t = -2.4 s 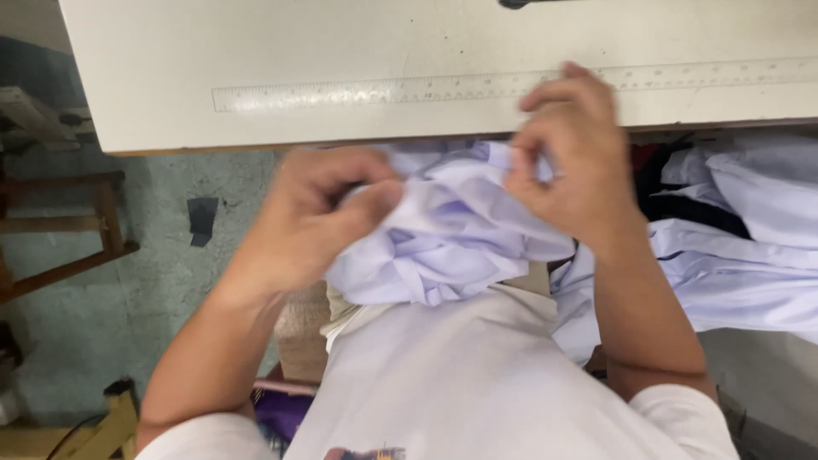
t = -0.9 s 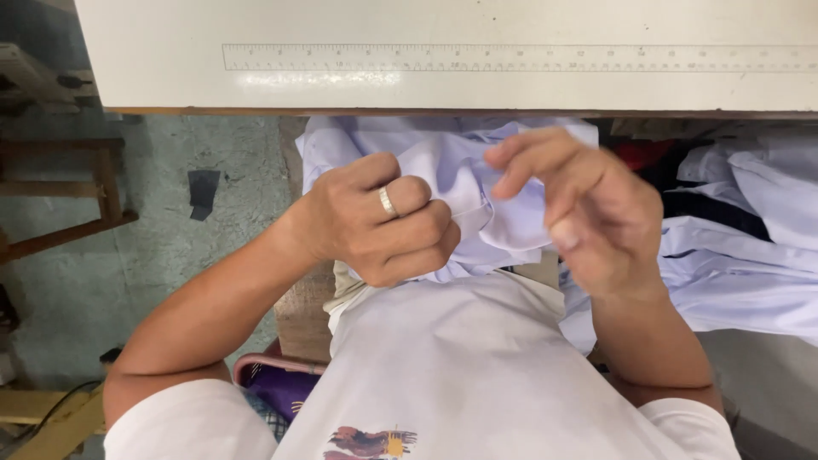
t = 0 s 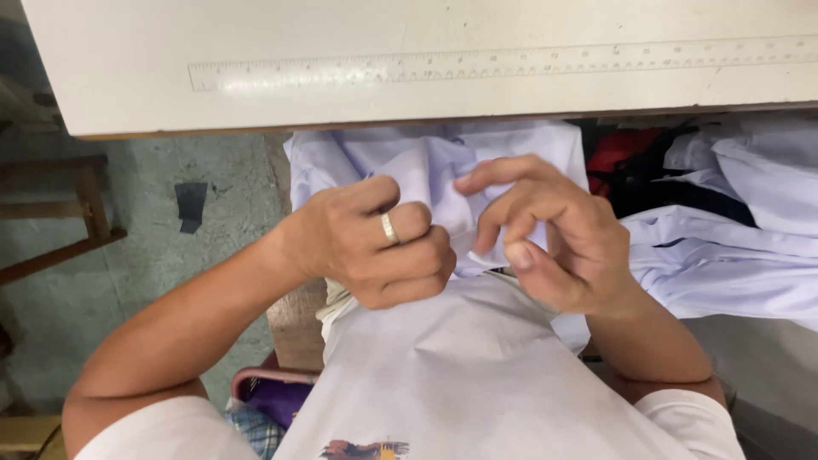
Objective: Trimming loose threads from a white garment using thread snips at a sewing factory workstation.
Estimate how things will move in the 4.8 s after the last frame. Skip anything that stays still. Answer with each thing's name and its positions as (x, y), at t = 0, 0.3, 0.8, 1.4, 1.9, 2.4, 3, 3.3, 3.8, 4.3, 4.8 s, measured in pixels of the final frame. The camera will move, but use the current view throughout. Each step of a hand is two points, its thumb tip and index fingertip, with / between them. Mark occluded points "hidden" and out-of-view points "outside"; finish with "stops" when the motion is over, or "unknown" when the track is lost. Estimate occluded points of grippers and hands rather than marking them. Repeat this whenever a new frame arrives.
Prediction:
white garment: (441, 198) (436, 197) (449, 214) (451, 206) (447, 206) (450, 225) (466, 283) (438, 238) (410, 248) (427, 238) (418, 229)
left hand: (443, 239)/(421, 255) (437, 244)/(420, 261) (422, 229)/(416, 217) (455, 209)/(456, 234) (447, 204)/(440, 229) (477, 302)/(476, 278) (476, 295)/(474, 278) (440, 201)/(430, 189) (415, 161)/(441, 171) (414, 129)/(435, 134) (381, 136)/(394, 133)
right hand: (517, 235)/(513, 237) (511, 224)/(509, 223) (490, 260)/(515, 224) (502, 280)/(508, 232) (551, 219)/(537, 221) (547, 240)/(462, 158) (529, 278)/(446, 186) (468, 223)/(506, 194) (458, 204)/(470, 181) (500, 207)/(509, 190) (510, 201)/(516, 194)

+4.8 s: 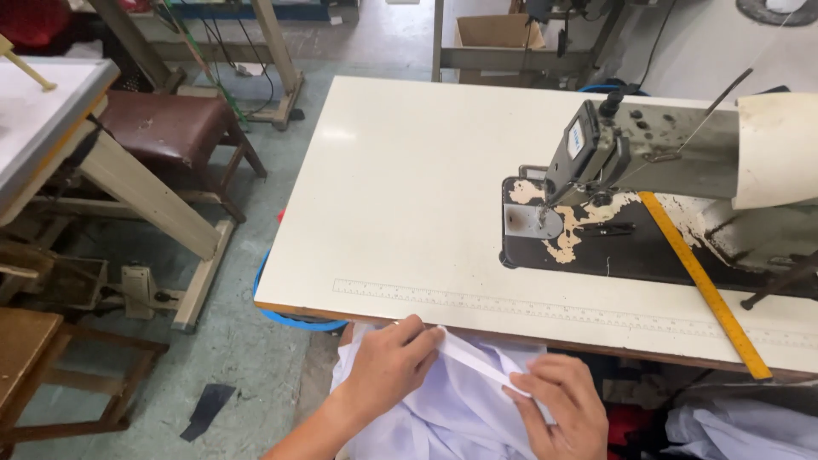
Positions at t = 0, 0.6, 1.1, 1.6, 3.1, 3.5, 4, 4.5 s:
white garment: (447, 402) (431, 388) (448, 382) (454, 380) (479, 385) (463, 384) (458, 375) (451, 389)
left hand: (428, 337)/(438, 334) (456, 308)/(458, 302) (467, 327)/(455, 331) (456, 328)/(454, 340) (498, 350)/(484, 373) (499, 340)/(484, 360) (484, 342)/(492, 341) (491, 347)/(492, 339)
right hand: (513, 384)/(516, 377) (469, 421)/(470, 385) (494, 363)/(497, 351) (485, 337)/(486, 327) (554, 352)/(574, 330) (522, 391)/(530, 380) (488, 388)/(494, 379) (502, 355)/(509, 351)

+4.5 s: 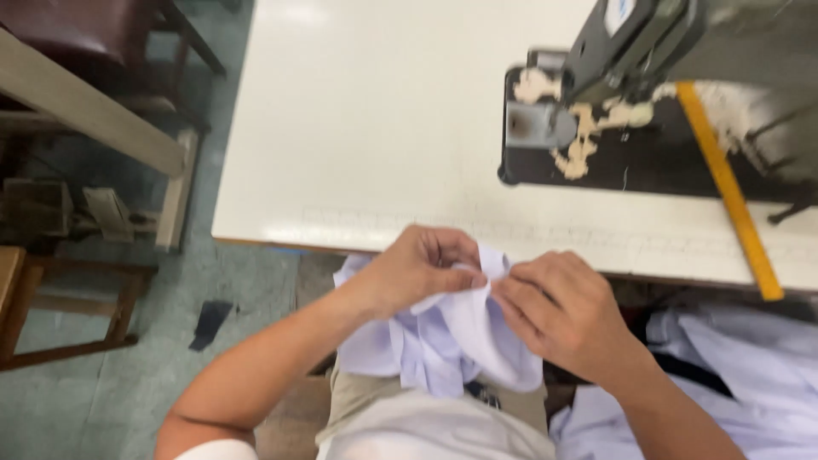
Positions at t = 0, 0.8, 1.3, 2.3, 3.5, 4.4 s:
white garment: (441, 330) (453, 315) (444, 299) (433, 286) (426, 292) (422, 298)
left hand: (484, 283)/(486, 274) (465, 273)/(468, 248) (441, 229)/(437, 213) (442, 229)/(450, 211) (459, 248)/(467, 228) (460, 252)/(466, 230)
right hand: (497, 294)/(505, 290) (532, 234)/(533, 228) (613, 159)/(615, 129) (475, 261)/(473, 256) (469, 264)/(472, 274) (470, 265)/(474, 273)

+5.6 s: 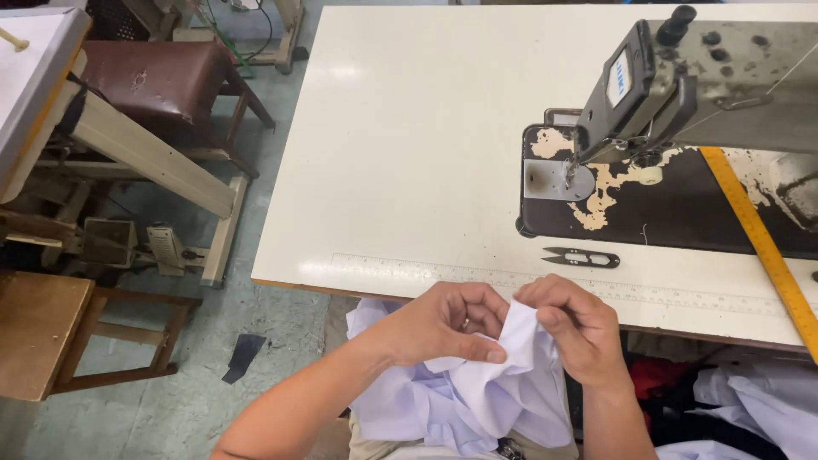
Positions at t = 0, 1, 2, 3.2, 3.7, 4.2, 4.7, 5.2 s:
white garment: (463, 383) (480, 371) (453, 354) (469, 355) (469, 353) (451, 375) (464, 368) (454, 384)
left hand: (500, 359)/(510, 329) (502, 332)/(502, 336) (496, 302)/(477, 326) (485, 356)/(476, 369) (496, 352)/(478, 367) (511, 350)/(487, 362) (466, 321)/(466, 321) (452, 350)/(466, 341)
right hand: (542, 311)/(533, 322) (526, 273)/(530, 292) (509, 309)/(515, 314) (509, 359)/(515, 360) (534, 365)/(541, 360) (530, 360)/(527, 356) (556, 343)/(555, 352) (543, 356)/(533, 339)

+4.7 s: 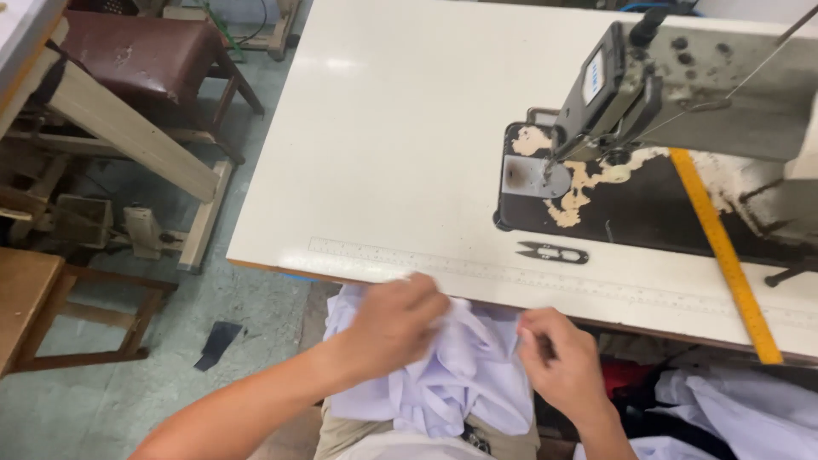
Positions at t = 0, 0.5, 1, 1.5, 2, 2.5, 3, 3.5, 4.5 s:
white garment: (435, 364) (423, 379) (424, 384) (433, 360) (427, 357) (425, 361) (421, 367) (424, 364) (440, 369)
left hand: (440, 318)/(439, 318) (424, 345)/(438, 337) (425, 347)/(428, 344) (465, 308)/(466, 326) (466, 296)/(440, 318) (460, 323)/(463, 331) (468, 323)/(464, 342) (453, 383)/(447, 378) (443, 373)/(440, 388)
right hand: (526, 344)/(525, 352) (512, 355)/(503, 337) (516, 310)/(514, 320) (523, 313)/(541, 292) (464, 347)/(475, 327) (487, 311)/(489, 296) (475, 340)/(480, 335) (504, 339)/(463, 299) (485, 382)/(489, 379)

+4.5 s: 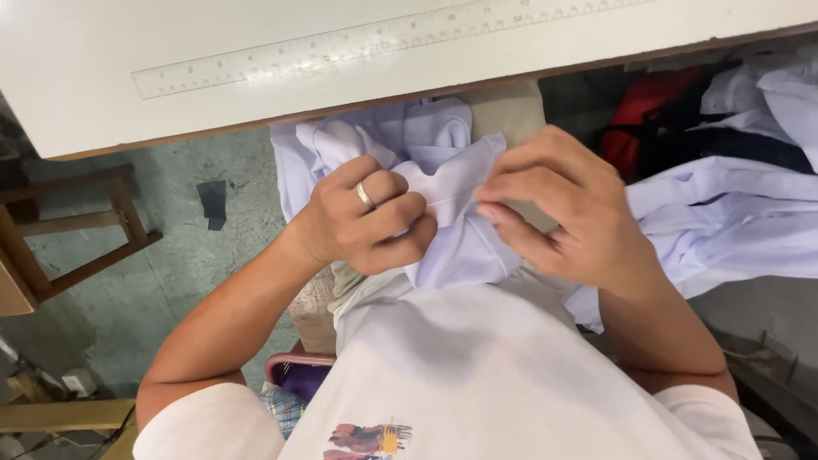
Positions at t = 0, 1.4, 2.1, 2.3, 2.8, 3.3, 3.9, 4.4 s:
white garment: (415, 194) (403, 191) (397, 205) (391, 210) (393, 210) (369, 251) (385, 182) (379, 183)
left hand: (420, 199)/(421, 219) (429, 216)/(419, 226) (448, 168)/(428, 209) (443, 148)/(409, 198) (439, 143)/(394, 194) (466, 214)/(497, 213) (387, 97)/(409, 51) (455, 97)/(439, 91)
right hand: (479, 197)/(484, 192) (508, 191)/(519, 196) (494, 186)/(529, 120) (469, 236)/(466, 172) (526, 190)/(521, 183) (547, 247)/(513, 77) (481, 49)/(480, 42) (472, 67)/(464, 56)

